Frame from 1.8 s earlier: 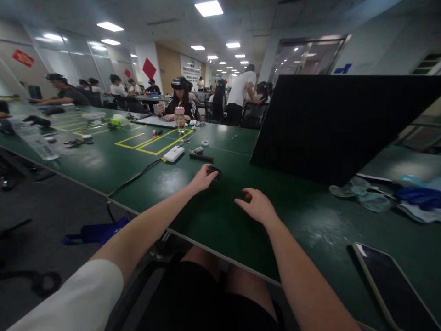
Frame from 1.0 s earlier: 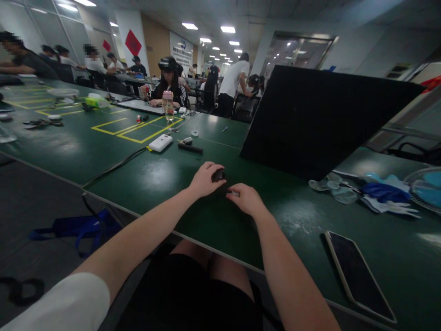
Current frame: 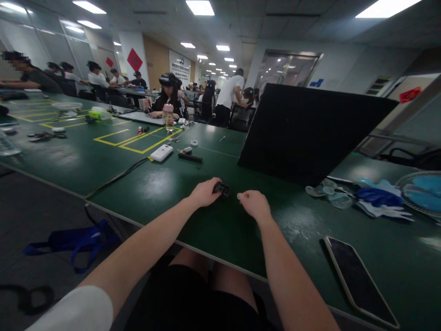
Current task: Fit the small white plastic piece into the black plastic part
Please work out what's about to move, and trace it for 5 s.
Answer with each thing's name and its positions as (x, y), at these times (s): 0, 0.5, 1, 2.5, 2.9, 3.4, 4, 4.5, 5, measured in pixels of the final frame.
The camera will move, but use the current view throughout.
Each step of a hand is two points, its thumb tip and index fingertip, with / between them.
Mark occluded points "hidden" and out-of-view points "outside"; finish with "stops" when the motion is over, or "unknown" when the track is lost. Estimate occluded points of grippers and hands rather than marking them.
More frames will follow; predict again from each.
black plastic part: (221, 189) (222, 192) (223, 194) (221, 192) (218, 191) (164, 174) (168, 165) (226, 183) (225, 184)
small white plastic piece with stem: hidden hidden hidden (230, 193) (228, 194) (168, 179) (179, 183) (203, 190) (232, 198)
left hand: (219, 192)/(221, 181) (225, 200)/(228, 189) (225, 200)/(228, 189) (224, 199)/(224, 188) (222, 198)/(222, 187) (162, 178)/(169, 169) (170, 167)/(167, 159) (230, 181)/(227, 175) (226, 178)/(223, 176)
right hand: (238, 194)/(239, 201) (229, 193)/(227, 192) (233, 189)/(235, 185) (234, 185)/(234, 198) (241, 182)/(236, 193) (239, 182)/(234, 193) (236, 184)/(233, 195) (219, 207)/(226, 193) (228, 198)/(229, 196)

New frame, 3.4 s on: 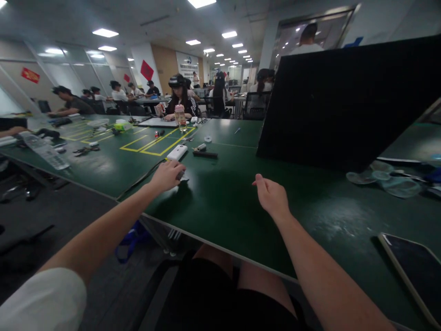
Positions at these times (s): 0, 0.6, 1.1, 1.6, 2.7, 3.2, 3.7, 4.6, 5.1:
black plastic part: (180, 175) (183, 166) (244, 179) (242, 180) (237, 184) (241, 188) stops
small white plastic piece with stem: (185, 179) (196, 182) (221, 187) (252, 194) (256, 198) (255, 198) (256, 200) hidden hidden
left hand: (179, 179)/(185, 170) (185, 167)/(182, 160) (248, 176)/(244, 170) (244, 173)/(240, 172) (240, 190)/(241, 177) (244, 196)/(246, 183) stops
right hand: (258, 176)/(253, 188) (254, 178)/(252, 190) (239, 204)/(245, 189) (247, 194)/(248, 192) (249, 188)/(252, 187) (250, 187)/(250, 185) (248, 188)/(249, 188) (245, 193)/(244, 195) (244, 192)/(243, 195)

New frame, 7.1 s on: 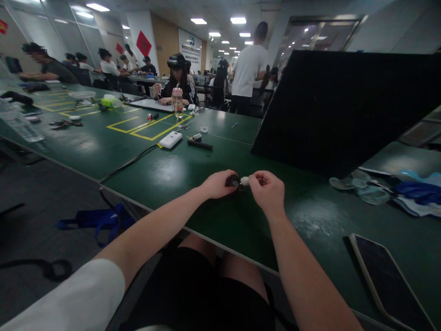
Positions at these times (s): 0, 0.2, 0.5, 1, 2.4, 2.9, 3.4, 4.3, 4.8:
right hand: (250, 177)/(249, 180) (246, 180)/(245, 183) (245, 182)/(245, 184) (245, 181)/(245, 184) (245, 183)/(245, 181) (242, 181)/(244, 187) stops

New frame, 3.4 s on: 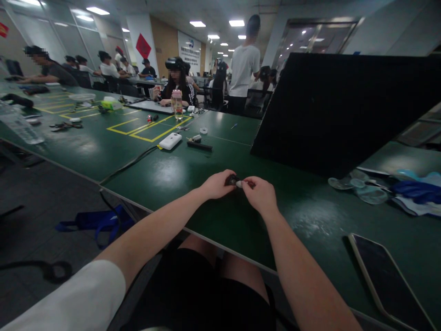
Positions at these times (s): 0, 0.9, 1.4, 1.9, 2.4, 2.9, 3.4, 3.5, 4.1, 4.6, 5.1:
black plastic part: (232, 180) (232, 181) (232, 181) (232, 182) (232, 182) (232, 183) (232, 182) (232, 182) (184, 164) (170, 154) (232, 173)
small white plastic piece with stem: (240, 184) (239, 185) (238, 184) (238, 185) (238, 185) (238, 185) (238, 185) (238, 185) (193, 168) (183, 169) hidden
left hand: (234, 187)/(236, 176) (234, 188)/(235, 177) (234, 188)/(235, 177) (234, 189)/(236, 177) (234, 189)/(236, 177) (234, 189)/(236, 177) (234, 189)/(235, 177) (234, 189)/(236, 177) (184, 170)/(190, 160) (170, 159)/(173, 147) (235, 170)/(230, 162)
right hand: (242, 184)/(242, 184) (242, 184)/(243, 187) (240, 184)/(242, 186) (240, 185)/(242, 186) (239, 185)/(241, 185) (239, 185)/(241, 185) (239, 184)/(241, 185) (239, 184)/(241, 186) (245, 175)/(248, 182) (246, 176)/(247, 186) (227, 199)/(236, 183)

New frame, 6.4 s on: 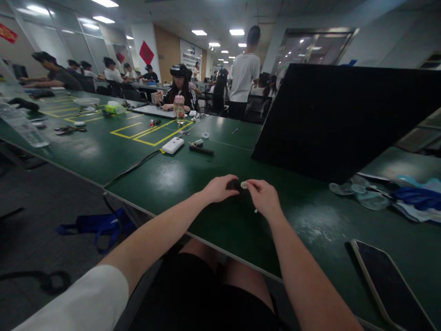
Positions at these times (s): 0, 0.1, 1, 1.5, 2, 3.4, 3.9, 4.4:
small white plastic piece with stem: (256, 211) (254, 213) (263, 212) (252, 205) (256, 213) (248, 190) stops
small whitish round disc: (244, 185) (240, 188) (240, 190) (237, 189) (231, 182) (236, 185) stops
left hand: (238, 193)/(239, 179) (238, 194)/(240, 181) (239, 196)/(240, 181) (239, 194)/(239, 180) (233, 187)/(231, 175) (234, 190)/(237, 178) stops
right hand: (247, 185)/(245, 184) (244, 187)/(241, 187) (251, 185)/(249, 187) (251, 185)/(256, 192) (248, 188)/(255, 193) (246, 192)/(245, 186) stops

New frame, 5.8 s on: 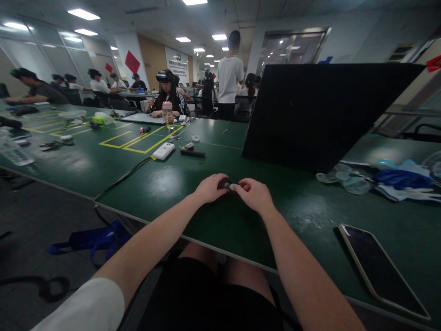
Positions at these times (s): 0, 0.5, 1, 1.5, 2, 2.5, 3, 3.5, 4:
black plastic part: (225, 184) (216, 181) (170, 174) (170, 164) (235, 181) (224, 173) (230, 181) (235, 184) (227, 180)
small white plastic piece with stem: (234, 188) (227, 184) (200, 179) (176, 174) (209, 191) (250, 211) (252, 207) (250, 211) (250, 205)
left hand: (227, 190)/(227, 178) (220, 188)/(220, 177) (166, 179)/(177, 171) (171, 162)/(167, 158) (231, 173)/(229, 171) (225, 174)/(220, 165) (228, 185)/(228, 172) (235, 192)/(237, 180) (227, 184)/(226, 172)
right hand: (234, 185)/(238, 186) (238, 183)/(241, 183) (236, 187)/(236, 186) (231, 189)/(233, 188) (232, 198)/(233, 193) (238, 196)/(245, 195) (244, 190)/(243, 187) (239, 184)/(237, 178) (246, 194)/(255, 198)

